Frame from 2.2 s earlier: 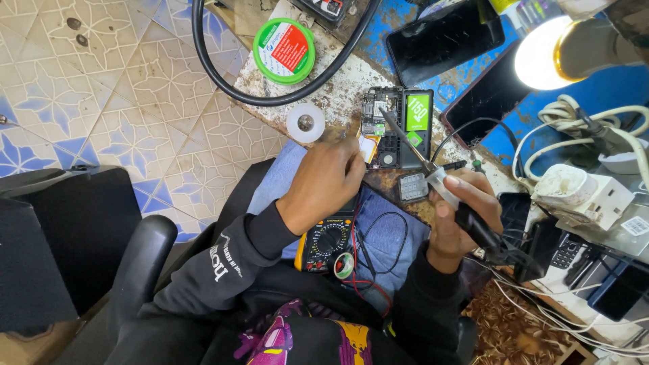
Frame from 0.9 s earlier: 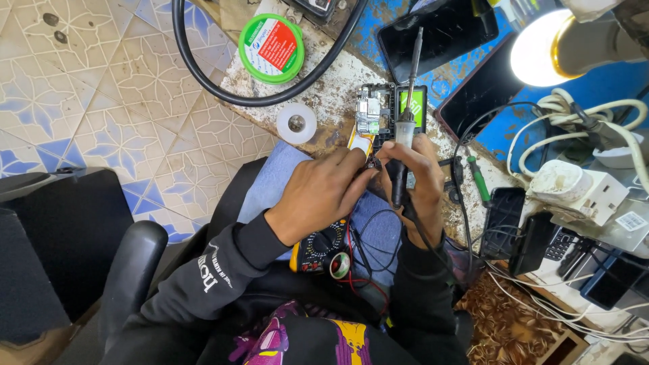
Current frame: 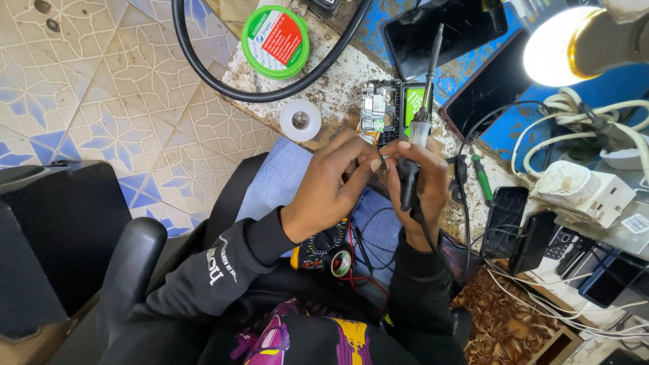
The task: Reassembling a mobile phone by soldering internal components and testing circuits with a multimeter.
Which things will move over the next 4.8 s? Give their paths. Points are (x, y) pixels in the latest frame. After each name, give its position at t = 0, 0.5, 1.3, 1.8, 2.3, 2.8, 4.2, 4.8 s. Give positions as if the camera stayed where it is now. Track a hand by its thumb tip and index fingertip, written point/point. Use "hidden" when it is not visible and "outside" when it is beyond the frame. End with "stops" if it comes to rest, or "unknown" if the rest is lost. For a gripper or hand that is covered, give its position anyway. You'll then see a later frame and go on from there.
soldering iron: (419, 132) (416, 135) (415, 129) (418, 130) (419, 132) (427, 132) (493, 246) (526, 268)
left hand: (377, 159)/(378, 165) (374, 158)/(374, 164) (376, 160)/(378, 166) (373, 157)/(373, 166) (372, 158)/(372, 167) (369, 156)/(372, 162) (352, 130)/(355, 125) (420, 197)/(427, 190)
right hand: (387, 154)/(400, 140) (382, 157)/(397, 146) (387, 153)/(402, 141) (383, 154)/(404, 141) (381, 155)/(401, 146) (392, 154)/(410, 143) (486, 289)/(503, 255) (527, 293)/(531, 273)

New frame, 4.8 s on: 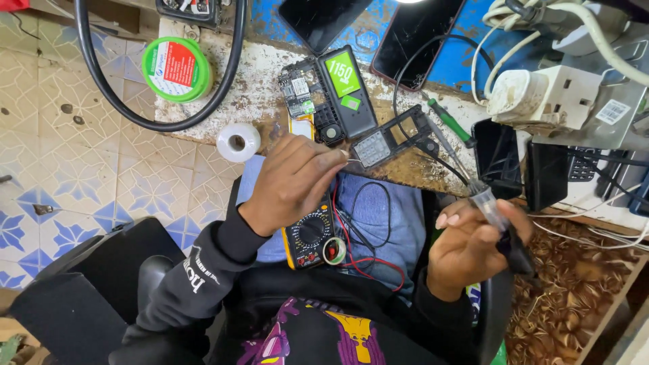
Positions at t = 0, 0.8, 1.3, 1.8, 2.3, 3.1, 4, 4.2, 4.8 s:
soldering iron: (487, 204) (448, 192) (448, 191) (449, 192) (449, 192) (448, 192) (453, 191) stops
left hand: (340, 165)/(341, 156) (345, 169)/(349, 164) (344, 169)/(348, 162) (345, 168)/(346, 163) (344, 168)/(346, 163) (344, 170)/(348, 165) (225, 123)/(230, 119) (222, 121)/(226, 119) (218, 102)/(220, 98)
right hand: (489, 231)/(500, 208) (474, 196)/(452, 185) (473, 195)/(451, 183) (472, 194)/(451, 184) (472, 196)/(451, 186) (470, 197)/(450, 185) (475, 197)/(458, 184) stops

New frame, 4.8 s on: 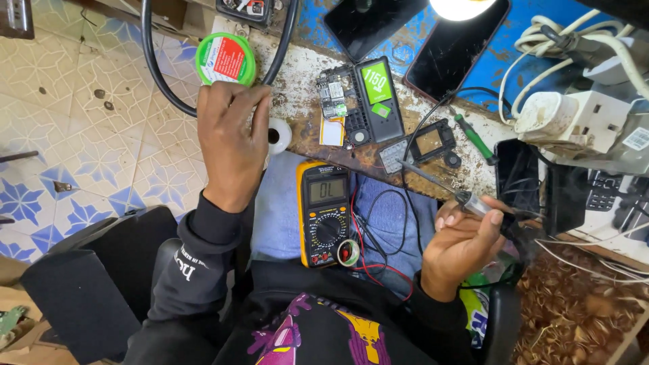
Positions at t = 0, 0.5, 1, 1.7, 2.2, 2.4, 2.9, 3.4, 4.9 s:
soldering iron: (476, 204) (486, 211) (616, 347) (550, 326) (440, 204) (432, 179) (410, 159) (405, 147) (349, 105)
left hand: (263, 95)/(267, 91) (362, 171)/(363, 158) (361, 165)/(359, 162) (331, 147)/(330, 158) (330, 138)/(329, 155) (329, 141)/(327, 158) (330, 143)/(327, 165) (323, 134)/(324, 159) (332, 157)/(331, 160)
right hand: (498, 214)/(481, 199) (507, 224)/(491, 203) outside outside/(559, 347) (442, 244)/(449, 212) (440, 207)/(442, 181) (412, 178)/(412, 168) (413, 165)/(406, 158) (338, 136)/(335, 115)

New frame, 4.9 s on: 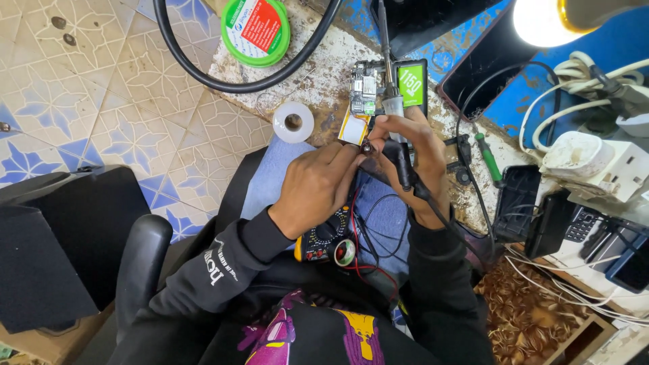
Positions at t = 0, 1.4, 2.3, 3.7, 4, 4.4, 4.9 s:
soldering iron: (393, 107) (458, 151) (446, 138) (439, 138) stops
left hand: (358, 157)/(355, 160) (353, 131)/(344, 140) (351, 126)/(342, 136) stops
right hand: (372, 137)/(379, 116) (464, 186)/(463, 155) (455, 150)/(460, 138) (448, 146)/(448, 139) stops

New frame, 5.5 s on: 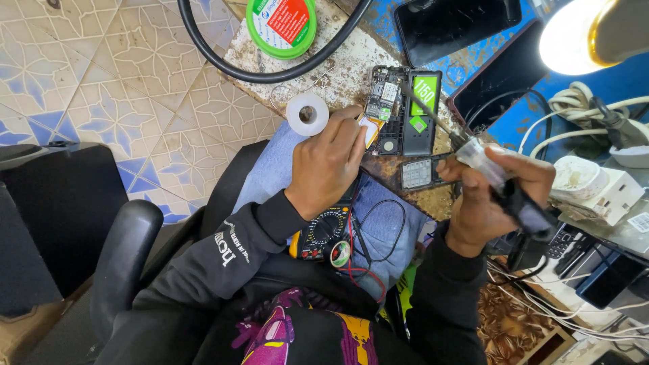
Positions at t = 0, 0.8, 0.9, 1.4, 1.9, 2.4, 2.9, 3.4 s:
soldering iron: (477, 158) (452, 129) (452, 129) (451, 129) (452, 129) (451, 129) (452, 130) (459, 134)
right hand: (470, 181)/(498, 161) (475, 123)/(462, 132) (477, 124)/(462, 132) (476, 122)/(462, 129) (473, 123)/(463, 130) (474, 124)/(466, 128) (477, 122)/(461, 129) (482, 131)/(471, 132)

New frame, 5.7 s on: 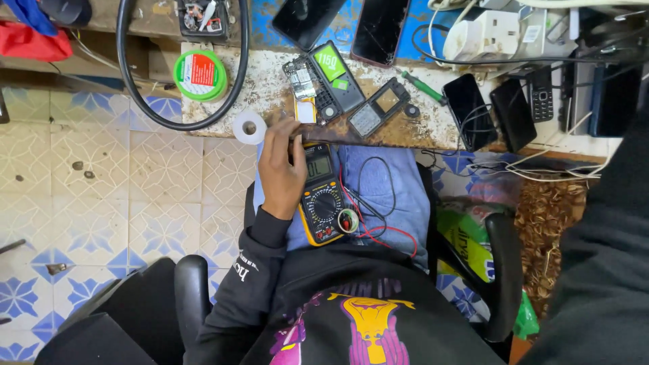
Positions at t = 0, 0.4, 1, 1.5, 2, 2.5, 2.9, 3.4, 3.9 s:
left hand: (296, 135)/(297, 119) (305, 136)/(301, 117) (313, 129)/(315, 122) (314, 123)/(316, 120) (310, 130)/(316, 121) (308, 124)/(315, 112) (311, 120)/(314, 117) (316, 122)/(316, 111) (314, 121)/(315, 120)

